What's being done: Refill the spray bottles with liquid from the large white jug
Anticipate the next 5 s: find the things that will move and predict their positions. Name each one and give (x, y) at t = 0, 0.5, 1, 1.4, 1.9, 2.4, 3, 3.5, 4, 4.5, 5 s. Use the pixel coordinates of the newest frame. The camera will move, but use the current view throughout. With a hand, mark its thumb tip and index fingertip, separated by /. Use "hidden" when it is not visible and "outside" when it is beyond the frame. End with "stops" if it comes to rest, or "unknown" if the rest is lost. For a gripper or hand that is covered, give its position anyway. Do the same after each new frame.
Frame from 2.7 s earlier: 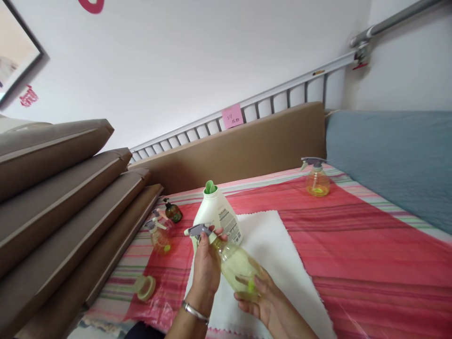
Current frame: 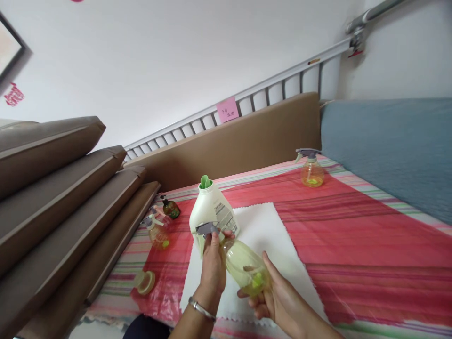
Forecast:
smooth yellow spray bottle: (242, 264) (237, 256) (241, 260) (240, 259) (236, 266) (194, 290) (155, 312) (158, 315) (163, 318) (151, 330) (152, 330)
left hand: (214, 230)/(219, 229) (207, 229)/(213, 225) (211, 228)/(218, 226) (213, 229)/(215, 224) (208, 231)/(212, 227) (161, 249)/(175, 241) (115, 274)/(135, 258) (116, 284)/(133, 270) (132, 281)/(139, 271) (116, 285)/(130, 271) (128, 284)/(134, 273)
right hand: (259, 253)/(241, 269) (248, 263)/(252, 245) (259, 251)/(239, 266) (259, 249)/(243, 252) (253, 254)/(233, 264) (218, 272)/(195, 290) (178, 311)/(170, 297) outside/(183, 289) (180, 313)/(171, 303) (184, 305)/(147, 336) (172, 307)/outside

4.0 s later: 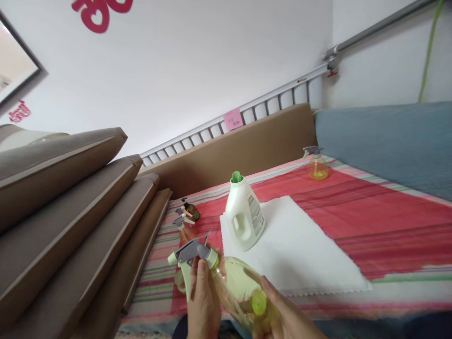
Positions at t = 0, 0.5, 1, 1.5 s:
smooth yellow spray bottle: (240, 287) (237, 294) (236, 295) (241, 300)
right hand: (258, 276)/(238, 278) (256, 273)/(233, 302) (249, 273)/(223, 311) (254, 274)/(231, 304)

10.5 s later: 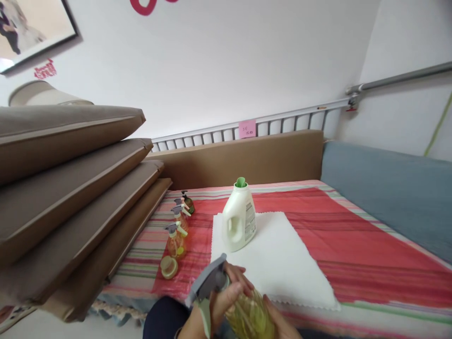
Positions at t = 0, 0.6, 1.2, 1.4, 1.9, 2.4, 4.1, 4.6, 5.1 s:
ribbed yellow spray bottle: (249, 314) (245, 311) (246, 306) (246, 314) (247, 301) (249, 305) hidden hidden (346, 235)
grey and green trigger spray head: (209, 282) (196, 276) (193, 276) (195, 279) (187, 269) (167, 262) (221, 221) (224, 221) (218, 238)
large white jug: (239, 217) (239, 217) (239, 217) (239, 217) (239, 217) (239, 217) (247, 215) (243, 218) (245, 239)
left hand: (240, 283)/(243, 290) (221, 269)/(226, 281) (220, 269)/(227, 281) (223, 269)/(230, 281) (211, 255)/(217, 268) (193, 242)/(196, 249) (233, 213)/(230, 210) (236, 218)/(229, 208) (236, 240)/(231, 225)
right hand: (262, 295)/(239, 285) (264, 300)/(239, 292) (271, 313)/(251, 284) (267, 302)/(245, 286) (268, 310)/(252, 277) (263, 297)/(250, 292) unknown

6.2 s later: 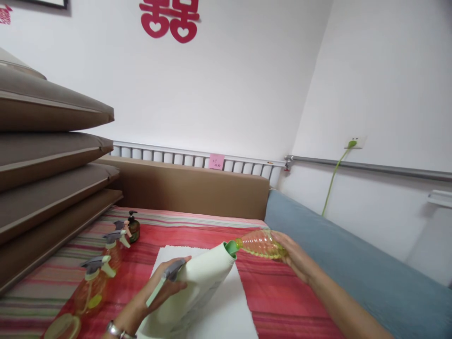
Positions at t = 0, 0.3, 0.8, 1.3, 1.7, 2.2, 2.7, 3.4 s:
ribbed yellow spray bottle: (263, 245) (262, 241) (261, 238) (252, 230) (244, 229) (240, 227) (242, 227) (254, 231)
grey and green trigger spray head: (172, 272) (172, 272) (172, 272) (171, 273) (171, 274) (168, 275) (168, 278) (163, 282)
left hand: (186, 284)/(193, 258) (186, 284)/(192, 260) (185, 285)/(191, 261) (184, 286)/(190, 261) (182, 287)/(189, 260) (181, 287)/(187, 261) (181, 294)/(186, 265) (177, 295)/(182, 265)
right hand: (270, 233)/(267, 232) (267, 229)/(265, 227) (265, 225)/(265, 223) (252, 224)/(254, 208) (242, 230)/(240, 207) (238, 229)/(235, 207) (236, 229)/(238, 208) (263, 223)/(263, 215)

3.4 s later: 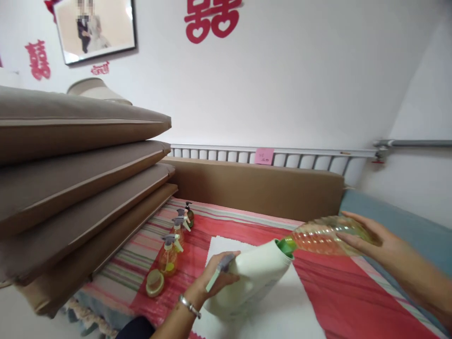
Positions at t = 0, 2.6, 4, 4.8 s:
ribbed yellow spray bottle: (331, 236) (259, 287) (273, 293) (270, 291)
grey and green trigger spray head: (225, 266) (231, 253) (237, 256) (232, 257)
large white jug: (249, 280) (262, 244) stops
left hand: (240, 280)/(240, 255) (242, 241)/(244, 234) (251, 248)/(257, 263) (247, 248)/(252, 263)
right hand: (347, 228)/(345, 218) (287, 292)/(268, 283) (288, 297)/(263, 298) (289, 304)/(270, 285)

